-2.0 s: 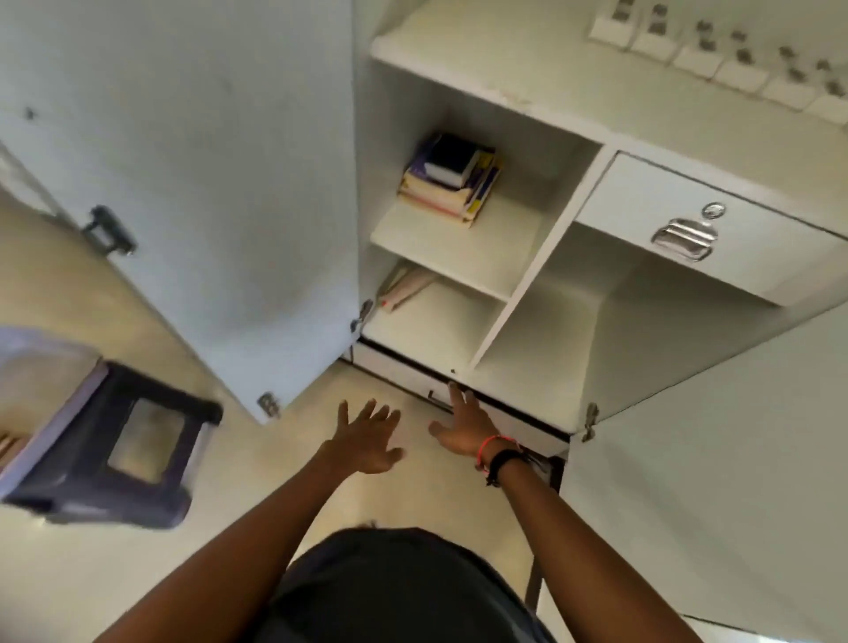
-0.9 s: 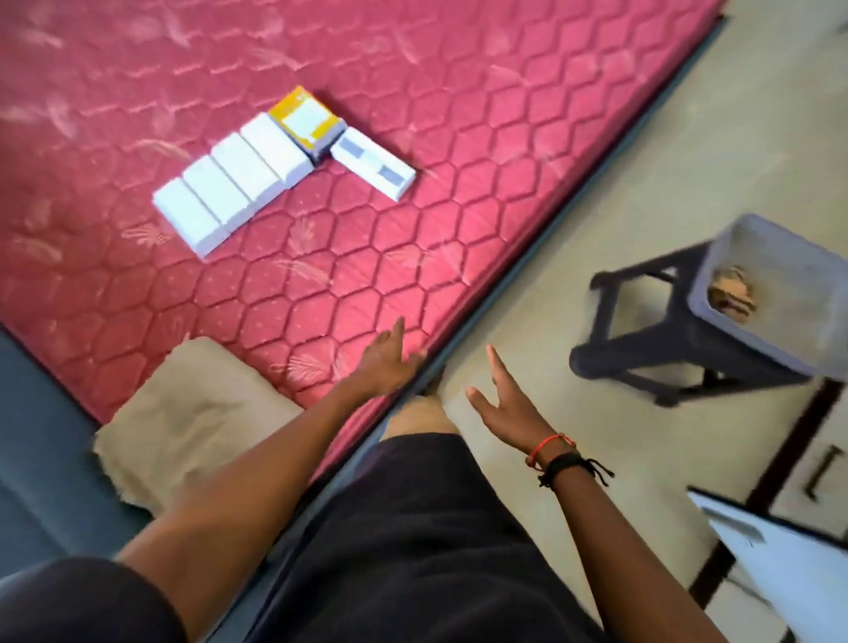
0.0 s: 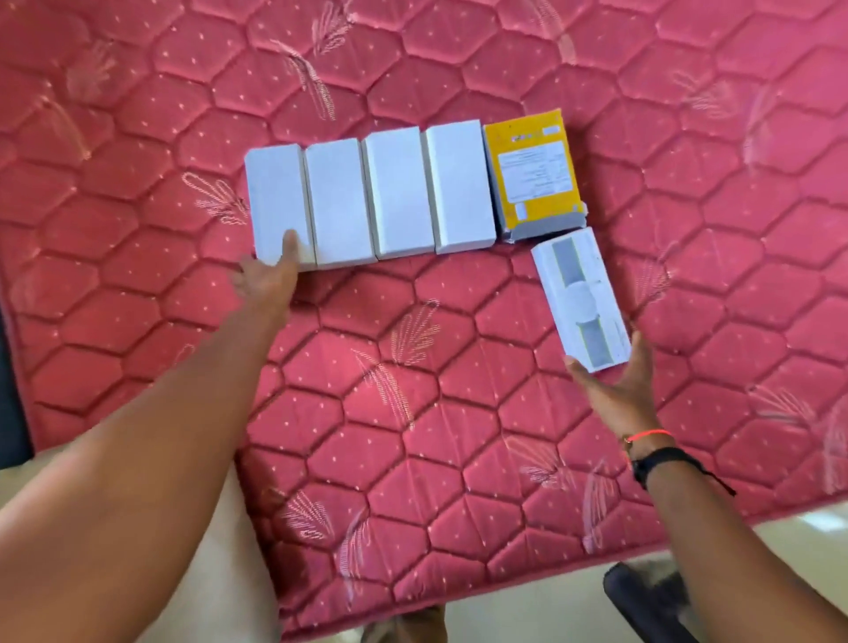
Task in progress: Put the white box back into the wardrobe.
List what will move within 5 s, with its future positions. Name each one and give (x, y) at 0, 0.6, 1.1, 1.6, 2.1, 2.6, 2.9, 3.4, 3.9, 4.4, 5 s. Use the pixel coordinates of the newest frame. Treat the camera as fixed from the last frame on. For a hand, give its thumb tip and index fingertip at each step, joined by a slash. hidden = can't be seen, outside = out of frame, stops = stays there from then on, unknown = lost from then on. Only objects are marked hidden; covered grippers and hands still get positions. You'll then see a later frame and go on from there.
white box with watch picture: (580, 300) (549, 328) (555, 503) outside outside hidden hidden hidden hidden hidden hidden
plain white box: (280, 206) (314, 307) (464, 522) outside hidden hidden hidden hidden hidden hidden hidden
left hand: (292, 231)/(248, 260) (345, 336)/(331, 330) (458, 540)/(432, 476) outside outside unknown
right hand: (565, 362)/(631, 333) (512, 374)/(534, 378) (537, 581)/(534, 569) outside outside unknown

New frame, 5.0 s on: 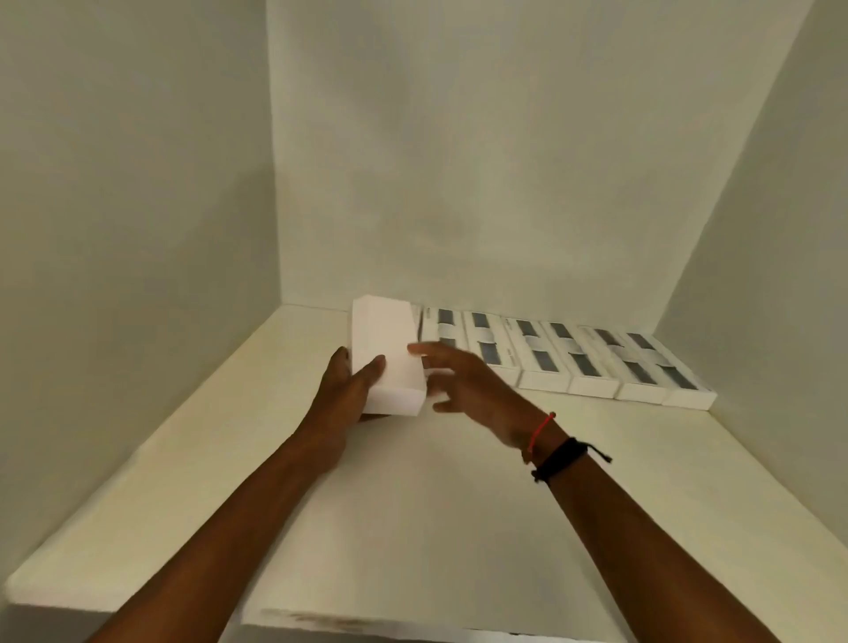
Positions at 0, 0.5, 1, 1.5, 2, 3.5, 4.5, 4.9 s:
plain white box: (388, 353) (567, 377) (692, 357) (681, 345) (674, 350) stops
left hand: (378, 357)/(371, 352) (511, 321)/(547, 373) (420, 362)/(391, 347) (425, 343)/(370, 336) (430, 418)/(407, 392) unknown
right hand: (417, 386)/(401, 350) (569, 414)/(602, 378) (687, 387)/(710, 367) (661, 381)/(688, 383) (637, 429)/(682, 418) unknown

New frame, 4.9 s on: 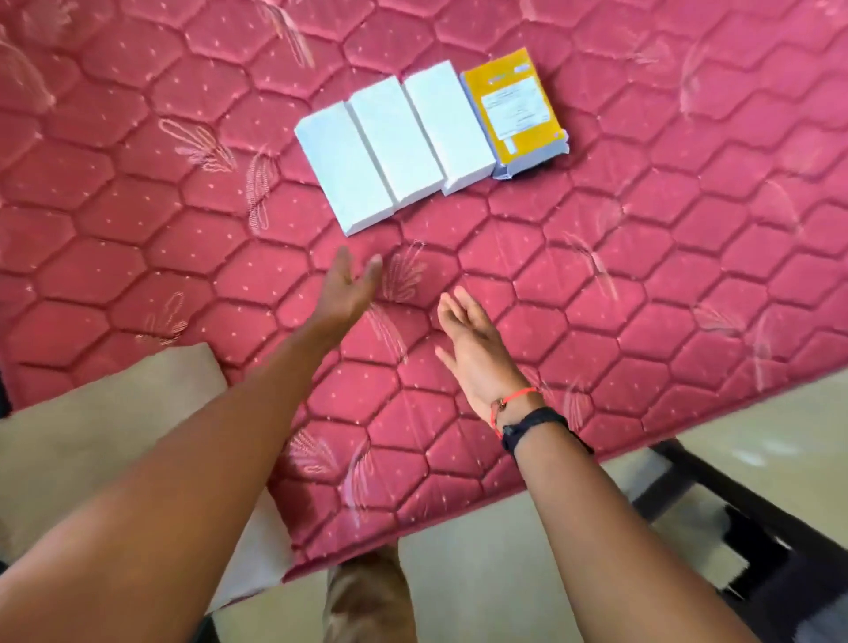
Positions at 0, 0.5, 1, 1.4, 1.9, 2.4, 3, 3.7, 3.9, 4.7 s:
plain white box: (343, 168) (353, 158) (386, 214) (469, 364) outside outside hidden hidden hidden hidden
plain white box: (395, 142) (400, 129) (455, 213) (541, 379) outside outside outside hidden hidden hidden
left hand: (388, 264)/(362, 280) (377, 191)/(371, 219) (404, 254)/(392, 264) (468, 429)/(450, 405) outside outside outside unknown
right hand: (438, 312)/(451, 291) (406, 158)/(402, 178) (446, 245)/(453, 242) (513, 437)/(511, 412) outside outside outside unknown

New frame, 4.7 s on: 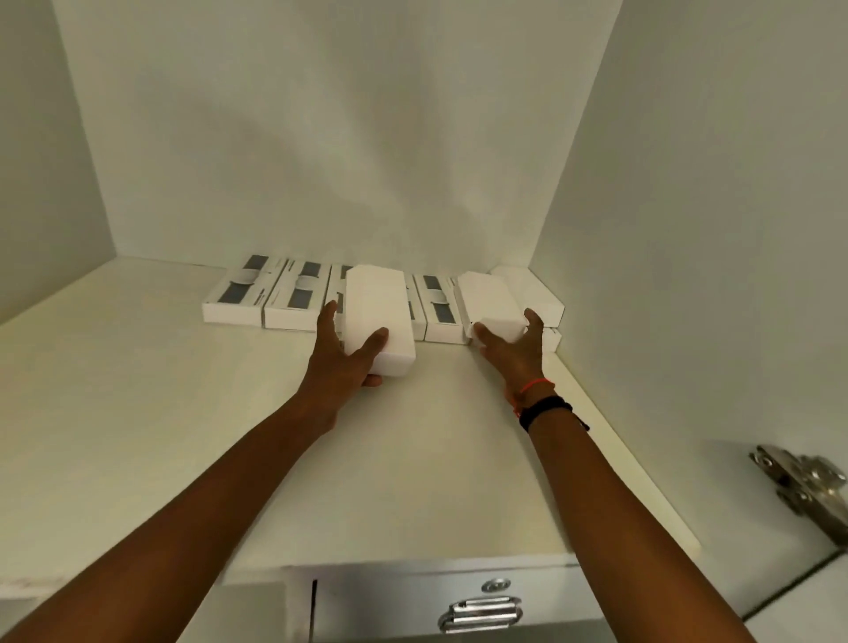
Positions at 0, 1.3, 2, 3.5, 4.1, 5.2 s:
plain white box: (379, 318) (438, 287) (451, 274) (451, 274) hidden hidden
plain white box: (490, 306) (498, 280) (498, 280) (498, 280) hidden hidden
left hand: (384, 329)/(334, 297) (323, 288)/(351, 312) (346, 323)/(360, 323) outside unknown
right hand: (476, 324)/(518, 313) (419, 312)/(445, 295) (415, 332)/(427, 282) outside unknown

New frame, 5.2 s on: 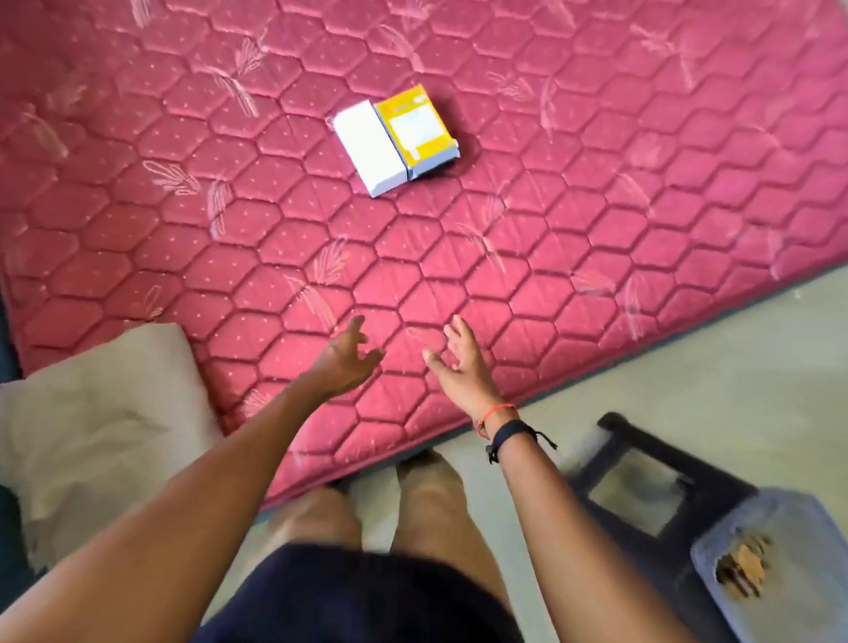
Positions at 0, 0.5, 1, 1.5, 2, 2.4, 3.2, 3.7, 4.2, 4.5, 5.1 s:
plain white box: (370, 147) (369, 138) (380, 162) (367, 261) (404, 456) outside outside outside outside hidden hidden
yellow and grey box: (417, 130) (417, 130) (422, 146) (458, 272) (454, 510) outside outside outside outside hidden hidden
left hand: (380, 351)/(359, 317) (385, 162)/(377, 189) (394, 181)/(384, 205) (372, 311)/(373, 295) (406, 418)/(407, 452) outside/(484, 615) outside outside outside outside unknown

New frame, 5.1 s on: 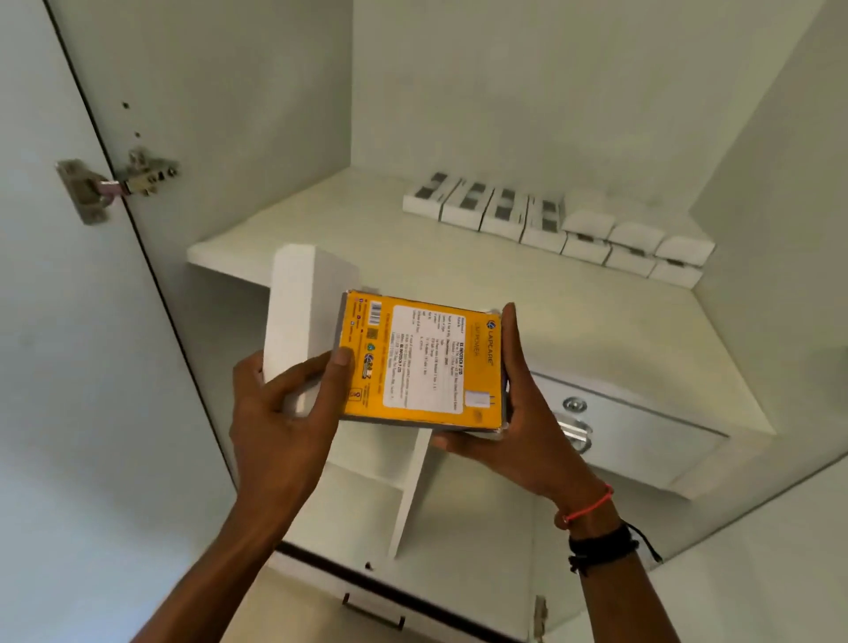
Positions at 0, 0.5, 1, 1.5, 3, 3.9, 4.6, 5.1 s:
plain white box: (305, 322) (373, 176) (419, 136) (431, 124) (535, 176) stops
yellow and grey box: (424, 361) (432, 239) (397, 189) (382, 164) (390, 160) (390, 157) (386, 155) (369, 141)
left hand: (341, 366)/(335, 356) (411, 218)/(385, 209) (378, 151)/(403, 162) (370, 130)/(401, 148) (384, 149)/(381, 136) (382, 160)/(381, 152) (382, 174)/(378, 148) (366, 119)/(371, 132)
right hand: (440, 439)/(505, 314) (447, 284)/(502, 226) (432, 168)/(414, 189) (437, 163)/(426, 171) (499, 210)/(525, 207) (392, 170)/(400, 167) (391, 174)/(404, 158) (389, 160)/(393, 120)

